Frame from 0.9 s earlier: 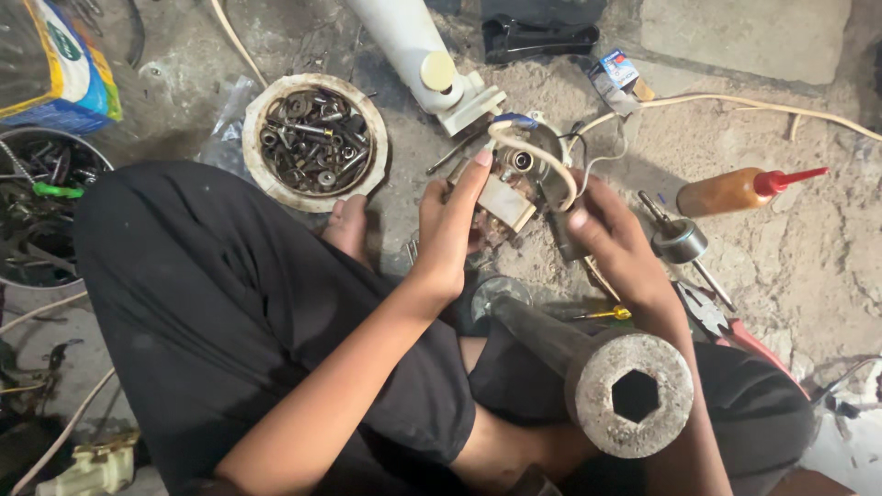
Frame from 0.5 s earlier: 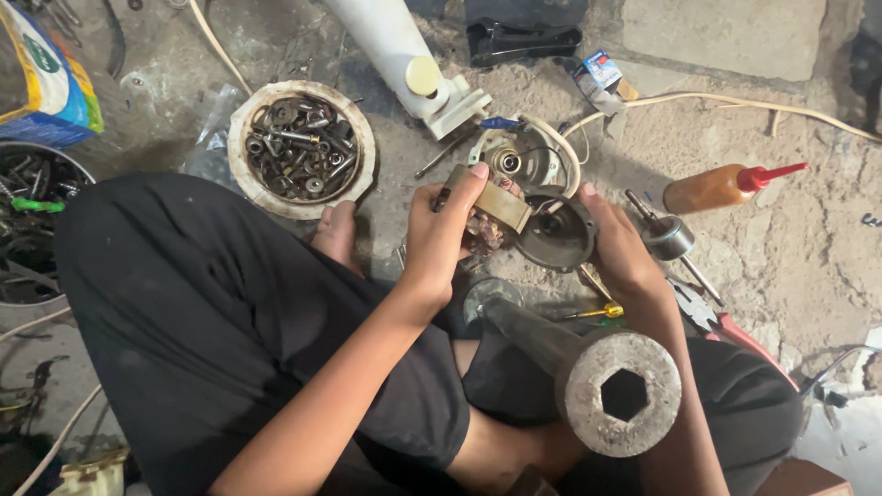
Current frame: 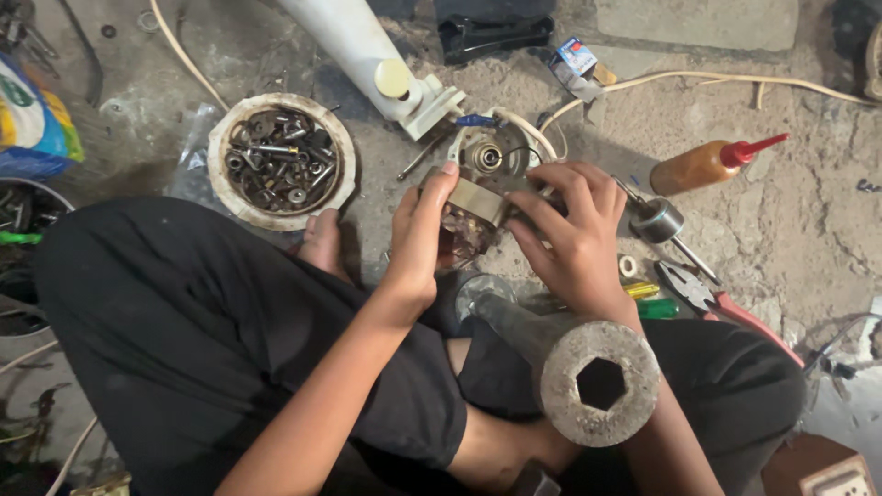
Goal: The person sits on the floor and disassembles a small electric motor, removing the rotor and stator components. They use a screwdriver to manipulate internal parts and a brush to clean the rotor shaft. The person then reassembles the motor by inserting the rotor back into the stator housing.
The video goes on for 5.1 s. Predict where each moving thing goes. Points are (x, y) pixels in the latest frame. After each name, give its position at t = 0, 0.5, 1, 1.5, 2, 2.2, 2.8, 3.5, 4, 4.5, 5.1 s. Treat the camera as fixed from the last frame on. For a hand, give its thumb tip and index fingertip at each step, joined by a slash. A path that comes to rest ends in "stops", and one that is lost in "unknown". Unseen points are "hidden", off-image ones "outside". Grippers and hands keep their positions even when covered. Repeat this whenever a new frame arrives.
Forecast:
motor stator with copper windings: (473, 214) (471, 210) (471, 211) (471, 211) (468, 213) (468, 212) (436, 195) (460, 206) (446, 207) (430, 207) (424, 198)
round metal motor end cover: (540, 220) (532, 222) (530, 231) (519, 240) (520, 240) (515, 244) (514, 244) (540, 223) (537, 226) (544, 212) (523, 233)
left hand: (446, 166)/(460, 181) (448, 166)/(462, 184) (445, 167)/(457, 181) (446, 166)/(453, 187) (447, 167)/(453, 186) (443, 164)/(445, 171) (394, 151)/(409, 144) (445, 171)/(425, 154) (440, 184)/(423, 144) (407, 169)/(400, 149) (374, 161)/(391, 155)
right hand: (510, 225)/(512, 194) (516, 228)/(518, 199) (511, 234)/(519, 203) (512, 229)/(514, 204) (509, 234)/(506, 208) (512, 235)/(510, 210) (553, 232)/(532, 204) (552, 235)/(578, 197) (511, 215)/(502, 248) (489, 234)/(487, 231) (634, 206)/(609, 197)

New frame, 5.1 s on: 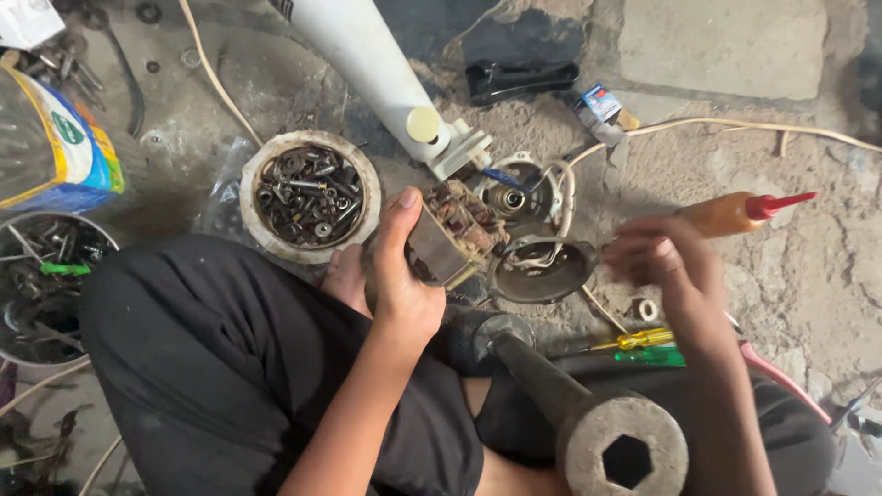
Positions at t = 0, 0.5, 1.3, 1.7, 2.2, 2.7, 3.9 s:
motor stator with copper windings: (451, 234) (448, 241) (471, 241) (478, 246) (486, 262) (499, 297) (531, 245)
round metal motor end cover: (542, 269) (540, 296) (512, 264) (544, 241) (543, 274) (543, 297) (575, 247)
left hand: (405, 198)/(420, 191) (396, 207)/(427, 190) (453, 225)/(426, 201) (434, 210)/(444, 210) (465, 208)/(501, 225) (494, 239)/(523, 269) (562, 261)/(534, 201)
right hand: (654, 249)/(627, 236) (604, 305)/(515, 253) (554, 283)/(512, 223) (508, 296)/(561, 186) (536, 337)/(536, 227) (550, 348)/(545, 239) (582, 262)/(560, 207)

